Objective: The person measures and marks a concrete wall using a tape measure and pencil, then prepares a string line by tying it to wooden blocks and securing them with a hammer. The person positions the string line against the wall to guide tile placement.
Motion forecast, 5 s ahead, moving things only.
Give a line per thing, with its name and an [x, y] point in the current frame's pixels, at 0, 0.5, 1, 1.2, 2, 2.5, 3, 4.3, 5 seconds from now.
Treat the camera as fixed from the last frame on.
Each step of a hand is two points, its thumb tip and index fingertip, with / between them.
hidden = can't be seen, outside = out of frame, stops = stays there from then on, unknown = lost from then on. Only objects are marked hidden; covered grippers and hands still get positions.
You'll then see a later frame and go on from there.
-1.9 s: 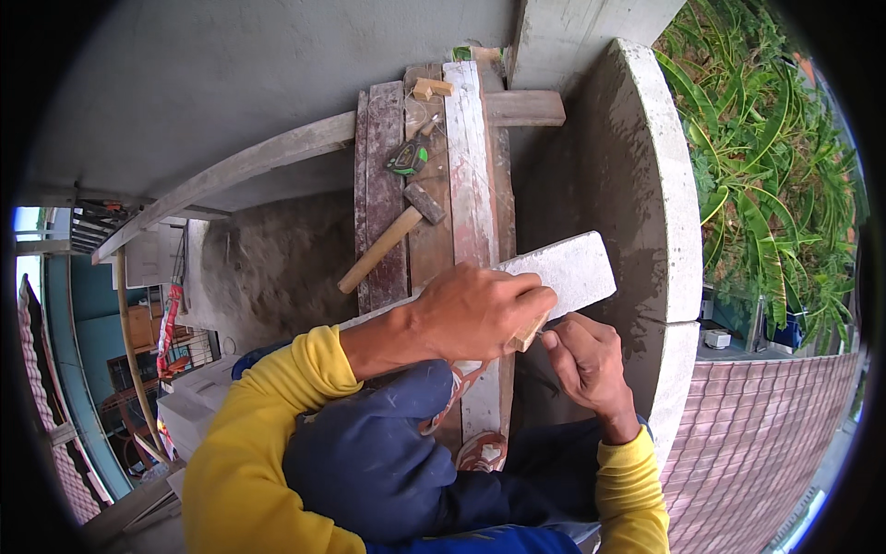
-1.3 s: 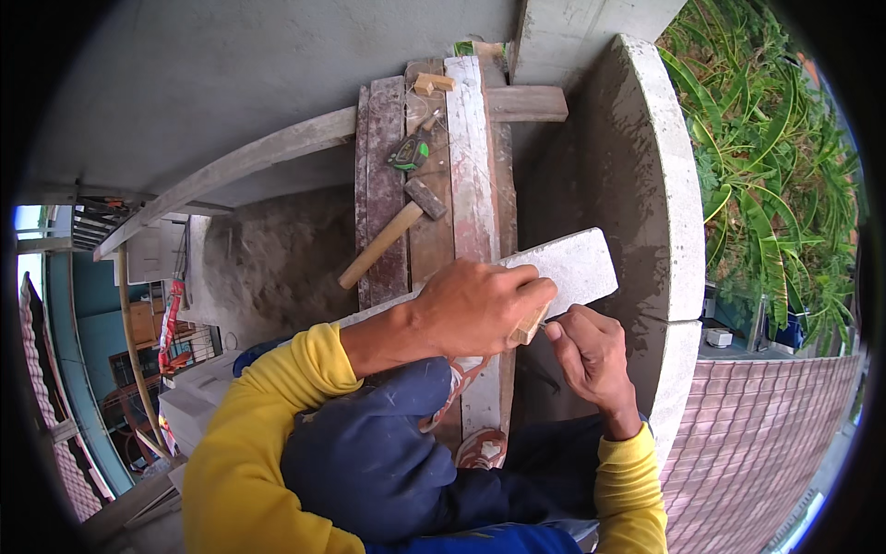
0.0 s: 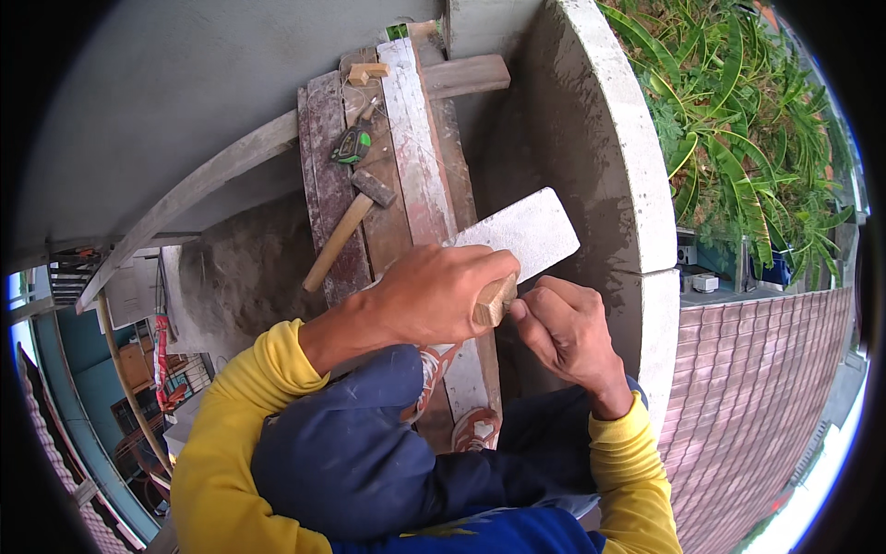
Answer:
L-shaped wooden line block: [494, 301] [485, 293] [477, 292] [469, 291] [314, 191] [322, 137] stops
wooden-handled hammer: [350, 224] [350, 224] [350, 224] [350, 224] [350, 224] [350, 224] [352, 214] [346, 116] [346, 116]
white lightweight concrete block: [491, 242] [491, 242] [491, 242] [491, 242] [491, 242] [491, 242] [491, 242] [513, 257] [444, 246]
thin white string: hidden hidden hidden [486, 297] [590, 198] [600, 219] [611, 216] hidden [655, 299]
small steel nail: hidden hidden hidden hidden [730, 221] [731, 226] [720, 221] [703, 300] [746, 335]
left hand: [495, 305]/[505, 268] [485, 306]/[493, 262] [479, 314]/[483, 280] [479, 305]/[484, 263] [322, 175]/[320, 169] [317, 146]/[312, 146] [357, 234]/[342, 215] [440, 274]/[451, 186] [392, 292]/[387, 192]
right hand: [516, 305]/[538, 313] [501, 307]/[525, 313] [499, 300]/[521, 307] [499, 294]/[518, 302] [739, 240]/[718, 231] [744, 248]/[725, 233] [731, 241]/[709, 228] [703, 313]/[691, 311] [746, 348]/[737, 332]

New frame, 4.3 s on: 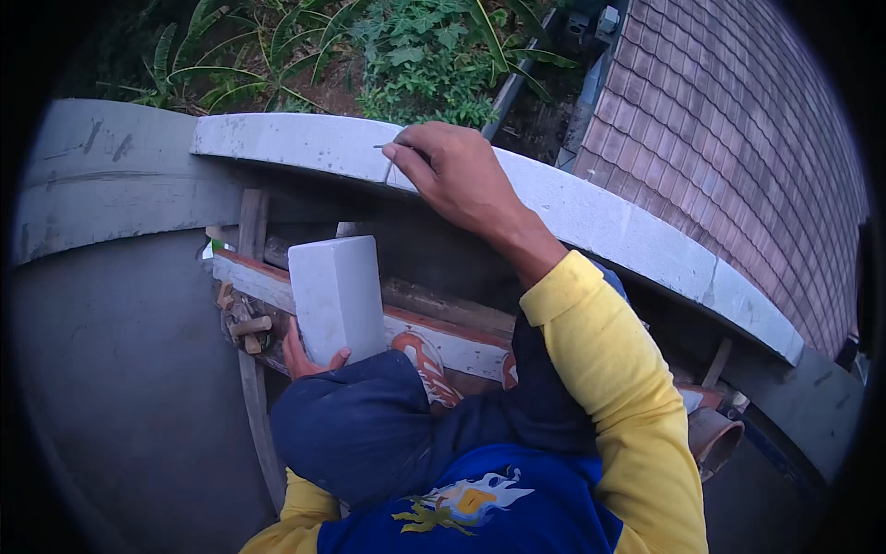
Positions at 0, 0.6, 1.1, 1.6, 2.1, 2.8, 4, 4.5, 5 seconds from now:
white lightweight concrete block: [336, 305] [310, 352] [281, 362] [296, 380] stops
thin white string: hidden [395, 190] [314, 283] [259, 361] [228, 412] [228, 370] [181, 415] [177, 377] [177, 356]
small steel nail: [382, 147] [464, 60] [318, 210] [242, 336] [216, 400] [228, 373] [178, 424] [172, 381] [172, 363]
left hand: [346, 351]/[289, 317] [343, 389]/[279, 361] [313, 388]/[264, 350] [328, 389]/[279, 351] [247, 418]/[233, 403] [232, 381]/[237, 370] [180, 427]/[181, 422] [170, 386]/[173, 378] [171, 370]/[176, 360]
right hand: [392, 152]/[404, 156] [476, 67]/[466, 73] unknown

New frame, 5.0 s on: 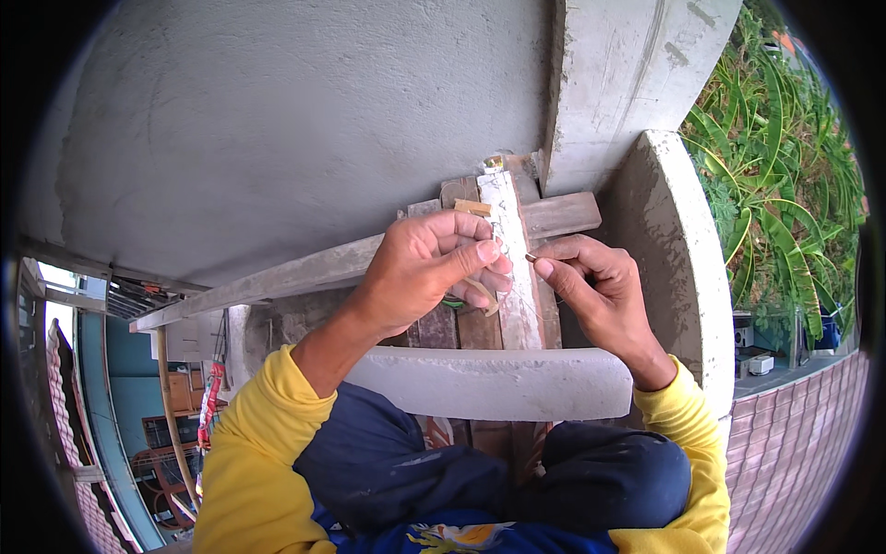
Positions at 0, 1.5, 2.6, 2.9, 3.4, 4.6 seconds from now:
thin white string: [515, 253] [366, 465] [505, 283] [564, 268] [580, 277] [469, 267]
small steel nail: [497, 240] hidden hidden hidden hidden [448, 257]
left hand: [490, 246]/[499, 243] [361, 498]/[363, 497] [321, 281]/[335, 282] [430, 254]/[430, 250] [477, 246]/[478, 243] [450, 264]/[457, 254]
right hand: [543, 268]/[536, 263] [524, 311]/[523, 307] [628, 213]/[631, 223] [655, 212]/[655, 219] [630, 247]/[632, 255] [490, 286]/[482, 289]

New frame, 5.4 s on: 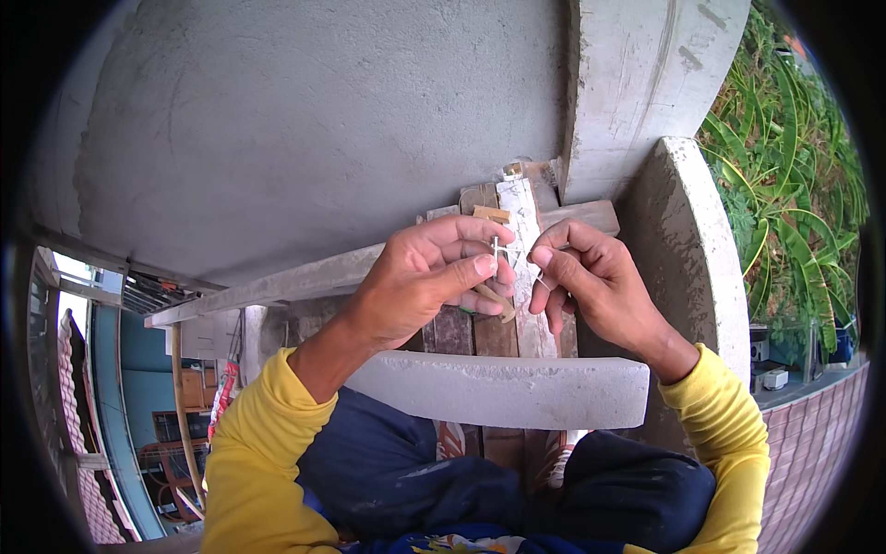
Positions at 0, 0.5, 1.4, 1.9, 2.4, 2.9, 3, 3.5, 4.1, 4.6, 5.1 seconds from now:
thin white string: [515, 251] [514, 254] [518, 245] [557, 269] [607, 259] [622, 263] [618, 266] [601, 271] [582, 246] [576, 251] [584, 248]
small steel nail: [496, 249] [495, 250] [501, 239] [441, 185] [448, 235] hidden hidden hidden hidden hidden hidden
left hand: [490, 261]/[509, 236] [486, 261]/[514, 241] [482, 227]/[501, 228] [434, 173]/[440, 174] [449, 242]/[450, 235] [480, 243]/[474, 235] [472, 237]/[468, 228] [583, 221]/[587, 241] [562, 221]/[566, 227] [550, 224]/[551, 228] [545, 211]/[541, 219]
right hand: [546, 255]/[535, 263] [543, 255]/[537, 263] [541, 256]/[535, 262] [559, 246]/[557, 256] [619, 205]/[616, 216] [635, 218]/[633, 229] [628, 219]/[628, 229] [603, 241]/[597, 248] [592, 256]/[592, 263] [598, 272]/[596, 276] [595, 261]/[590, 260]

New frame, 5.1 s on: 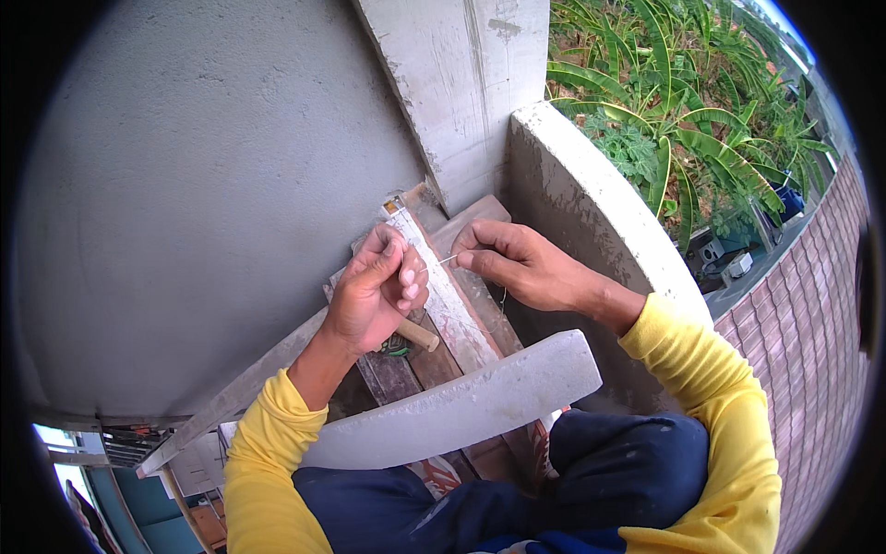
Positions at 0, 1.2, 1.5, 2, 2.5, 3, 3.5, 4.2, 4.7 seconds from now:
thin white string: [446, 259] [439, 254] [440, 245] [432, 238] [420, 230] [426, 240] [436, 244] [440, 282] [452, 279]
left hand: [394, 244]/[394, 251] [424, 254]/[431, 243] [431, 251]/[428, 249] [435, 249]/[438, 250] [411, 234]/[420, 237] [421, 243]/[435, 243] [424, 245]/[433, 250] [422, 249]/[437, 252] [444, 267]/[450, 269]
right hand: [460, 266]/[460, 266] [451, 260]/[447, 272] [450, 254]/[430, 249] [449, 255]/[434, 238] [452, 264]/[438, 255] [456, 263]/[438, 252] [474, 278]/[444, 262] [456, 267]/[444, 260] [461, 251]/[456, 253]

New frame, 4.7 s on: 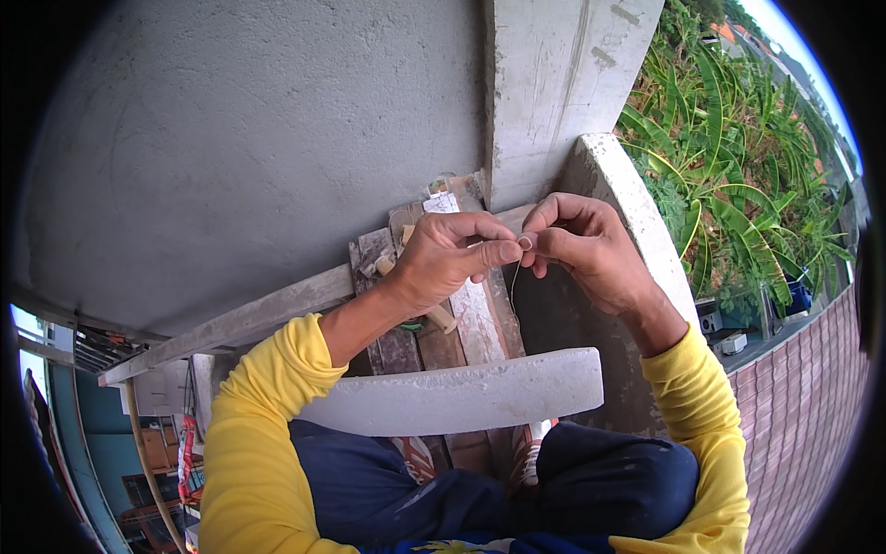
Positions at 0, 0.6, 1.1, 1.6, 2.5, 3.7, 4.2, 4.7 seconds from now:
thin white string: [518, 263] [479, 219] hidden hidden [382, 268] [478, 234] stops
left hand: [514, 250]/[516, 254] [461, 187]/[473, 185] unknown
right hand: [536, 240]/[530, 240] [565, 218]/[555, 222] [594, 435]/[596, 435] [641, 438]/[645, 443] [464, 263]/[461, 262] [502, 258]/[504, 249] [501, 257]/[505, 246] [505, 253]/[511, 244]

